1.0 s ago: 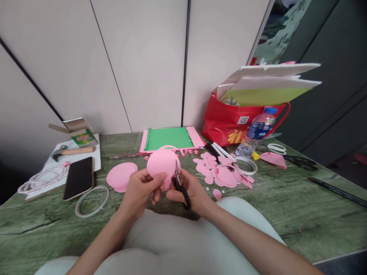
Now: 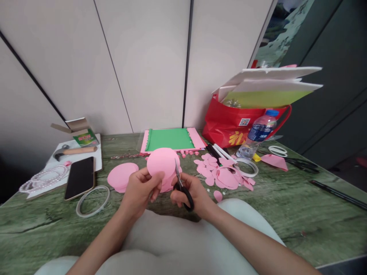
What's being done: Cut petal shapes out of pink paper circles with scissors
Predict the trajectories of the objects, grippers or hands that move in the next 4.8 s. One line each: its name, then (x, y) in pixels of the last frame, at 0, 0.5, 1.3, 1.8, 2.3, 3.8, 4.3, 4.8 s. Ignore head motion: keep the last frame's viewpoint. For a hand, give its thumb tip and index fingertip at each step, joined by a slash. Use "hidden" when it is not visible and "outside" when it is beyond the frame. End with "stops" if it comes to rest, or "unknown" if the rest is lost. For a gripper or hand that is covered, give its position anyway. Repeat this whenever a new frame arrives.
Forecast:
right hand: (168, 196)/(173, 187) (165, 204)/(172, 187) (168, 199)/(174, 181) (167, 194)/(174, 181) (163, 200)/(171, 184) (163, 204)/(170, 186) (165, 203)/(172, 185) (166, 199)/(173, 187)

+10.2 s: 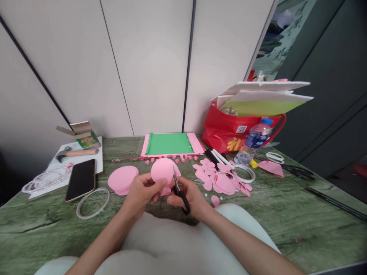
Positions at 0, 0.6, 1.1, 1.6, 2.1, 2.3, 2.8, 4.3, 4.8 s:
left hand: (169, 181)/(162, 189) (166, 175)/(161, 183) (168, 182)/(162, 190) (169, 182)/(162, 191) (167, 180)/(158, 188) (167, 178)/(159, 187) (167, 177)/(161, 188) (166, 178)/(159, 188) (164, 175)/(160, 184)

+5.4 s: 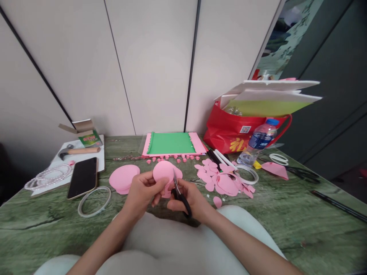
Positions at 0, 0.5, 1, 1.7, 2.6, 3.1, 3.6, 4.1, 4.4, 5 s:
right hand: (166, 211)/(170, 193) (167, 209)/(173, 192) (167, 206)/(173, 194) (166, 211)/(171, 196) (167, 207)/(173, 193) (167, 204)/(173, 194) (166, 206)/(172, 197) (166, 212)/(171, 193) (167, 211)/(172, 194) (167, 206)/(173, 196)

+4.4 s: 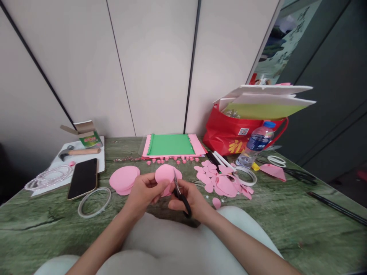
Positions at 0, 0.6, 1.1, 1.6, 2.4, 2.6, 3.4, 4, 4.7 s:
left hand: (170, 181)/(163, 189) (168, 178)/(160, 184) (170, 177)/(165, 187) (171, 183)/(167, 194) (170, 181)/(164, 194) (169, 181)/(163, 192) (167, 177)/(164, 192) (170, 182)/(166, 196) (166, 177)/(163, 191)
right hand: (167, 211)/(172, 194) (167, 205)/(173, 196) (166, 209)/(171, 199) (167, 213)/(170, 193) (167, 206)/(171, 197) (167, 206)/(172, 197) (167, 207)/(172, 199) (168, 207)/(173, 194) (168, 203)/(173, 196)

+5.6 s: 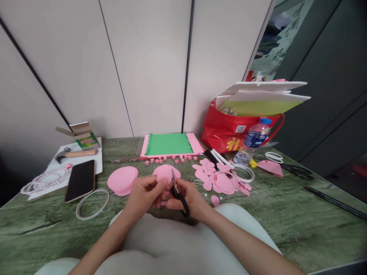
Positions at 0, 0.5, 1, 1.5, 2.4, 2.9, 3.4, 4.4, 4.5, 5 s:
left hand: (168, 181)/(163, 197) (165, 178)/(161, 193) (159, 174)/(158, 188) (165, 178)/(162, 193) (166, 178)/(161, 194) (159, 174)/(158, 189) (164, 177)/(161, 190) (163, 177)/(158, 190) (164, 178)/(158, 191) (162, 178)/(157, 187)
right hand: (166, 208)/(169, 194) (164, 206)/(169, 196) (165, 208)/(170, 197) (163, 210)/(169, 201) (165, 211)/(170, 198) (165, 209)/(169, 200) (164, 210)/(168, 201) (165, 207)/(170, 199) (165, 206)/(169, 200) (167, 192)/(173, 192)

